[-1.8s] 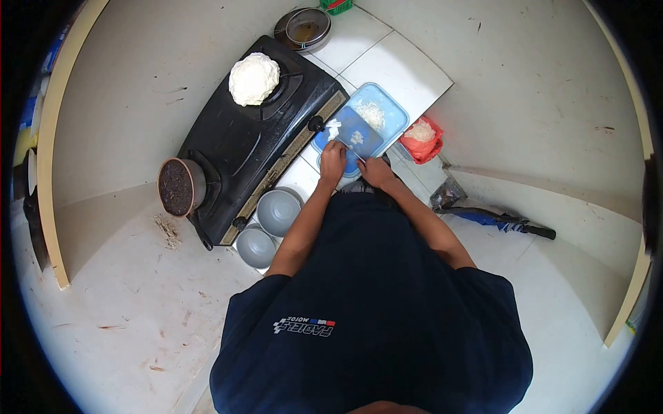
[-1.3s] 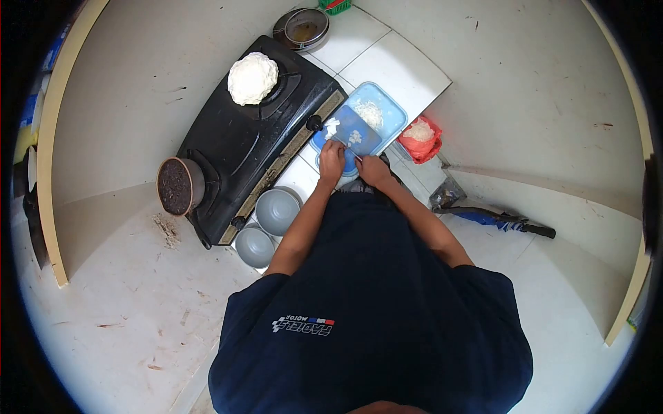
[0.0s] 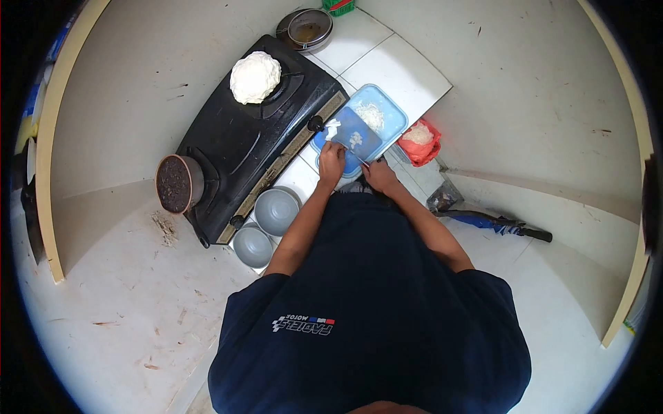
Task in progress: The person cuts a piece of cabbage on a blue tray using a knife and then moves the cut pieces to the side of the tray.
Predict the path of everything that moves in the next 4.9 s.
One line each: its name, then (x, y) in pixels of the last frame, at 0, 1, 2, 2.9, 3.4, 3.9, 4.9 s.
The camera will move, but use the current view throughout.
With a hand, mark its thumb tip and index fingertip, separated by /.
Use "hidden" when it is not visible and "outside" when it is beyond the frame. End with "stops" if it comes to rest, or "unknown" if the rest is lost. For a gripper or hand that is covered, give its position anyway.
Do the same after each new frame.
kitchen knife: (363, 161) (375, 138) (408, 146) (381, 157) (384, 146) (387, 146) (374, 149)
white cabbage piece: (333, 130) (333, 130) hidden (327, 131) (345, 140) stops
small bunch of chopped cabbage: (355, 140) (364, 123) (371, 120) hidden hidden hidden hidden
left hand: (341, 150)/(342, 149) (336, 155)/(337, 148) (356, 134)/(365, 112) (339, 150)/(332, 134) (348, 156)/(346, 146) (354, 147)/(354, 136) (352, 142)/(347, 138)
right hand: (361, 166)/(371, 171) (374, 144)/(388, 152) (413, 165)/(420, 163) (388, 172)/(392, 169) (393, 160)/(397, 159) (397, 160)/(402, 159) (376, 155)/(387, 157)

